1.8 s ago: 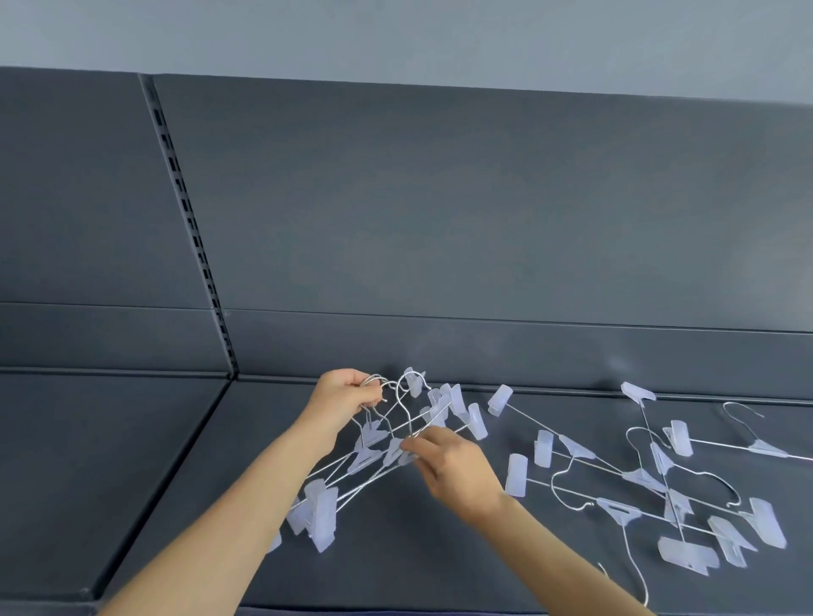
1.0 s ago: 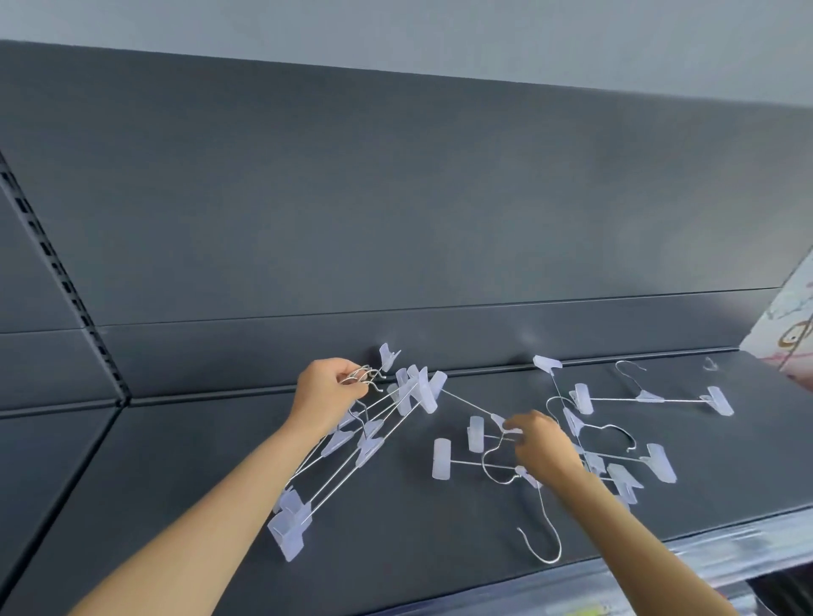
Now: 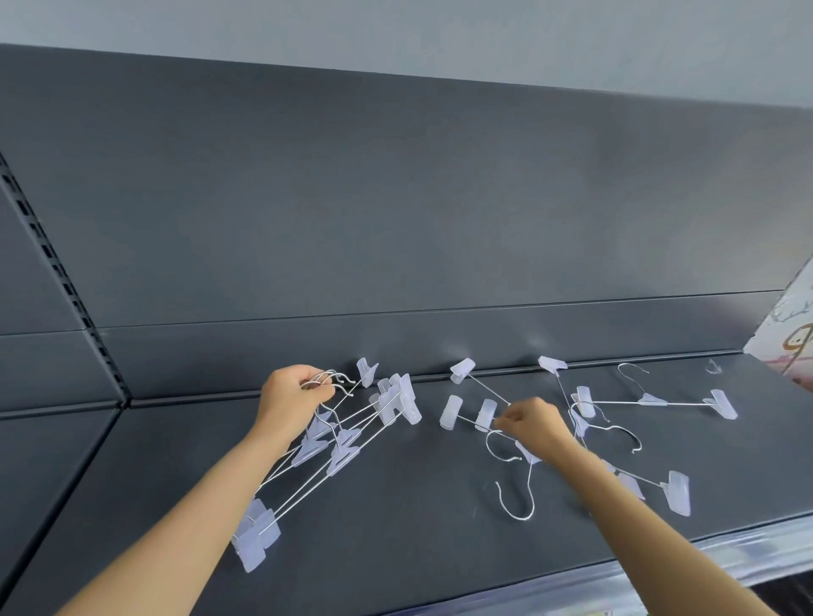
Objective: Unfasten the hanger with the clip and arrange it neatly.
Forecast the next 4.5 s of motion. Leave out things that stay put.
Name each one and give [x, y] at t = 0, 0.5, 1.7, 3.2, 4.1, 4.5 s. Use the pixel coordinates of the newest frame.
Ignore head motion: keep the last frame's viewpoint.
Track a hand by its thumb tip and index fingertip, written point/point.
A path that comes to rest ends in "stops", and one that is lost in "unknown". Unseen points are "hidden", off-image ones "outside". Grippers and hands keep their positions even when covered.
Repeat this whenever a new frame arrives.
bunch of white clip hangers: [328, 447] [355, 450] [358, 450] [340, 441] stops
white clip hanger: [518, 410] [533, 418] stops
white clip hanger: [528, 451] [531, 457] [565, 458] stops
white clip hanger: [572, 450] [572, 450] [554, 443] [560, 437] [557, 448] [514, 473]
left hand: [330, 389]/[333, 387] [359, 392]/[362, 390] [361, 391]/[365, 389] [339, 377]/[339, 379] stops
right hand: [499, 421]/[505, 434] [526, 464]/[526, 447] [558, 476]/[538, 464] [566, 443]/[562, 432] [578, 461]/[585, 475] [487, 434]/[505, 451]

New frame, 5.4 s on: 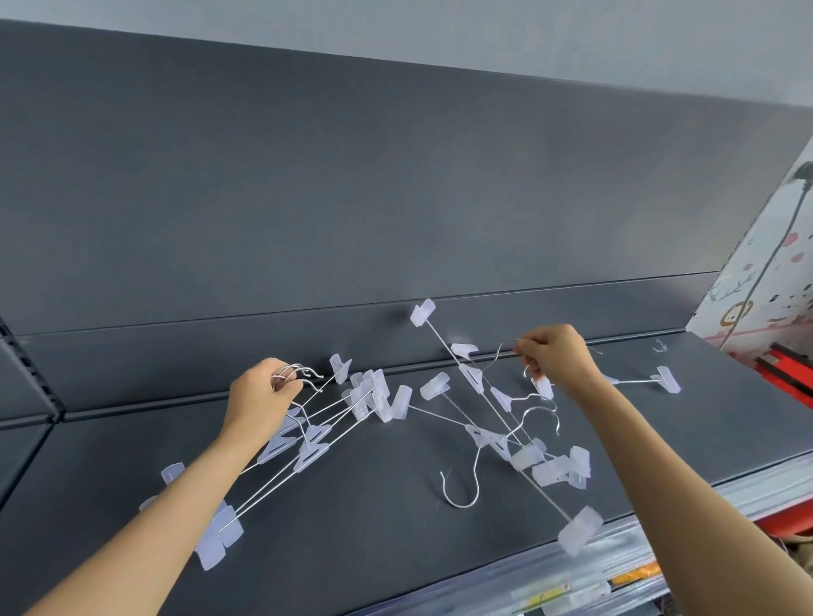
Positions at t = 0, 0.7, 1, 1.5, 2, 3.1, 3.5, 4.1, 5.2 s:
bunch of white clip hangers: [297, 443] [299, 443] [286, 441] [230, 461] [251, 487] outside outside outside outside
white clip hanger: [471, 376] [517, 333] [493, 285] [347, 428] [297, 471] [188, 486] [108, 521] [77, 556] [77, 556]
left hand: [295, 378]/[294, 379] [296, 378]/[294, 380] [282, 374]/[281, 379] [221, 399]/[221, 397] [271, 448]/[253, 399] outside outside outside outside
right hand: [522, 345]/[522, 362] [560, 371]/[552, 372] [544, 324]/[535, 326] [367, 360]/[359, 372] [260, 406]/[259, 410] [107, 471]/[81, 456] outside outside outside

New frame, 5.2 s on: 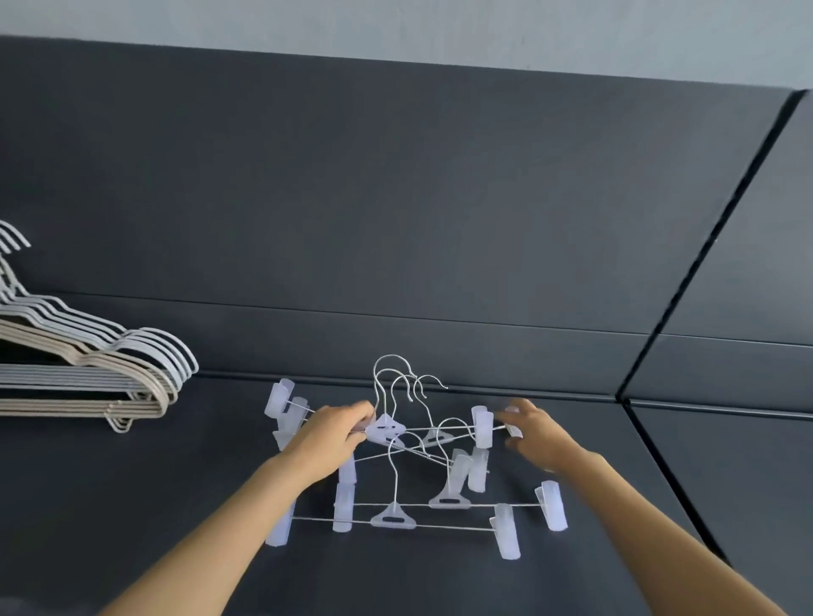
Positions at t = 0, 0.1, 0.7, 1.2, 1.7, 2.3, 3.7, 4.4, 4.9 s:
bunch of white clip hangers: [389, 438] [381, 439] [367, 447] [357, 423] [356, 428] [368, 446] [371, 438] [376, 467] [370, 470]
white clip hanger: [448, 499] [448, 499] [448, 499] [448, 499] [448, 499] [448, 499] [470, 554] [477, 564] [478, 573]
left hand: [362, 429]/[362, 428] [352, 430]/[353, 431] [344, 454]/[343, 453] [329, 427]/[335, 424] [337, 444]/[340, 443] [338, 453]/[348, 449] [335, 450]/[334, 456] [351, 495]/[348, 497] [342, 479]/[338, 494]
right hand: [511, 440]/[488, 414] [508, 443]/[491, 433] [482, 406]/[466, 392] [484, 456]/[456, 437] [448, 465]/[438, 436] [474, 471]/[472, 455] [454, 575]/[439, 551] [462, 596]/[447, 564] [458, 609]/[439, 585]

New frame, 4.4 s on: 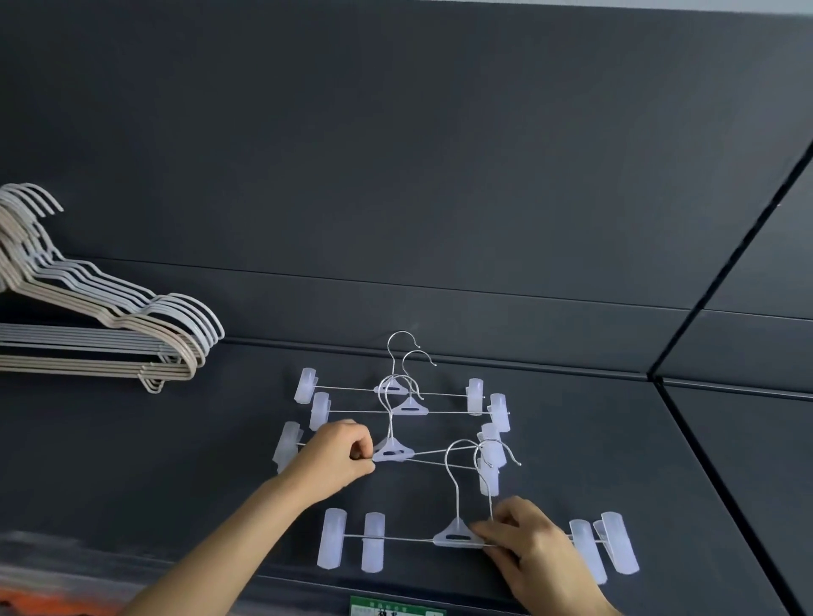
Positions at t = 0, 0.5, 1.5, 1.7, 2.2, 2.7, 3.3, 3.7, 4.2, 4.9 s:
bunch of white clip hangers: [396, 434] [391, 437] [401, 445] [406, 434] [390, 436] [391, 435] [380, 427] [374, 433] stops
white clip hanger: [493, 533] [488, 544] [535, 609] [523, 594] [489, 574] [493, 549] [486, 537] [474, 552] [472, 578] [382, 528]
left hand: [372, 460]/[369, 462] [363, 445]/[360, 459] [379, 468]/[378, 482] [382, 456]/[381, 472] [364, 505]/[374, 495] [334, 406]/[319, 393] [308, 398]/[302, 379] [318, 424]/[319, 438] [344, 496]/[345, 497] [264, 535]/[282, 496]
right hand: [481, 562]/[466, 530] [476, 574]/[458, 549] [516, 575]/[501, 564] [509, 571]/[495, 556] [480, 585]/[461, 558] [484, 566]/[468, 534] [475, 561]/[461, 533] [462, 566]/[449, 537] [465, 602]/[448, 568] [377, 530]/[359, 509]

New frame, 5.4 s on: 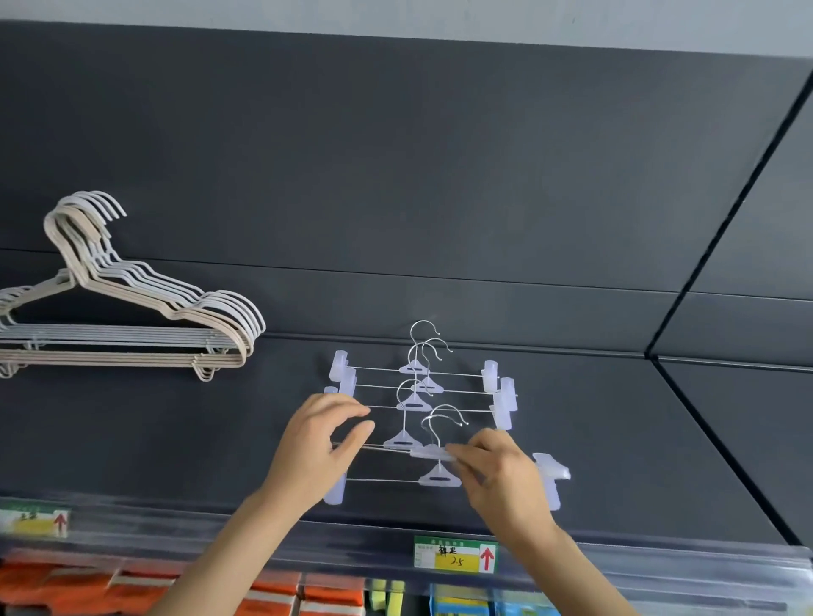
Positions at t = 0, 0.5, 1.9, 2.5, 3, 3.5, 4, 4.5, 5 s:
bunch of white clip hangers: [414, 404] [414, 404] [414, 404] [414, 404] [409, 403] [404, 405] [405, 415] [402, 425] [401, 427]
white clip hanger: [433, 452] [553, 398] [604, 380] stops
left hand: [370, 422]/[371, 412] [424, 397]/[424, 387] [333, 423]/[318, 400] [344, 424]/[316, 392] [340, 376]/[333, 372] [329, 399]/[325, 381] [317, 407]/[326, 400] stops
right hand: [447, 474]/[440, 456] [571, 405]/[567, 412] [542, 465]/[553, 472] [527, 445]/[537, 446] [509, 387]/[496, 401] [507, 404]/[500, 413] [515, 403]/[491, 395] [494, 399]/[497, 407] [493, 395]/[492, 405]

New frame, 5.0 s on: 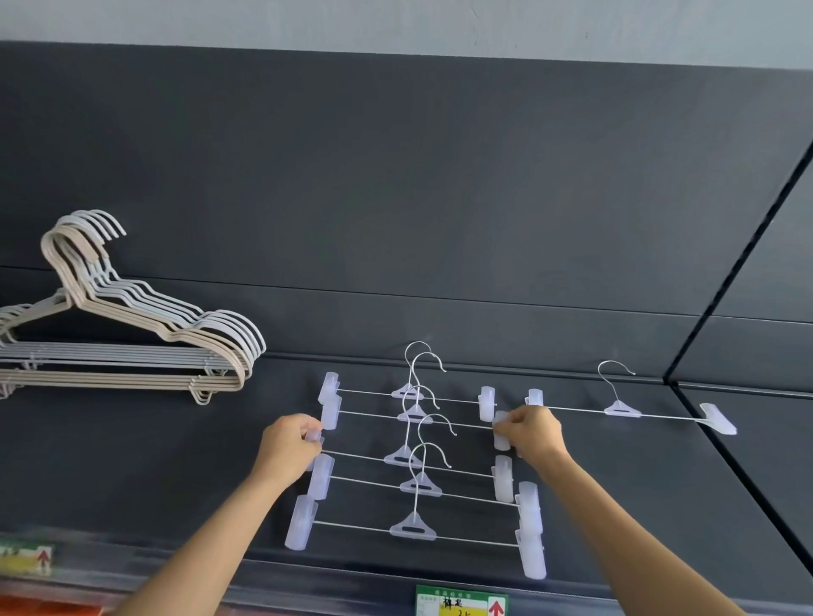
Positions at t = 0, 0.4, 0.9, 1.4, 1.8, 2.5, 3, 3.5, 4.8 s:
bunch of white clip hangers: [404, 457] [403, 458] [405, 458] [408, 457] [408, 450] [408, 447] [390, 432] [390, 432] hidden
left hand: [313, 438]/[320, 430] [311, 439]/[321, 437] [309, 433]/[299, 411] [316, 474]/[311, 469] [317, 472]/[318, 469] [308, 474]/[300, 476] [500, 448]/[490, 418] outside outside
right hand: [502, 425]/[501, 436] [488, 429]/[496, 440] [534, 453]/[535, 457] [519, 495]/[520, 492] [505, 476]/[515, 485] [518, 464]/[524, 471] [648, 503]/[657, 468] outside outside

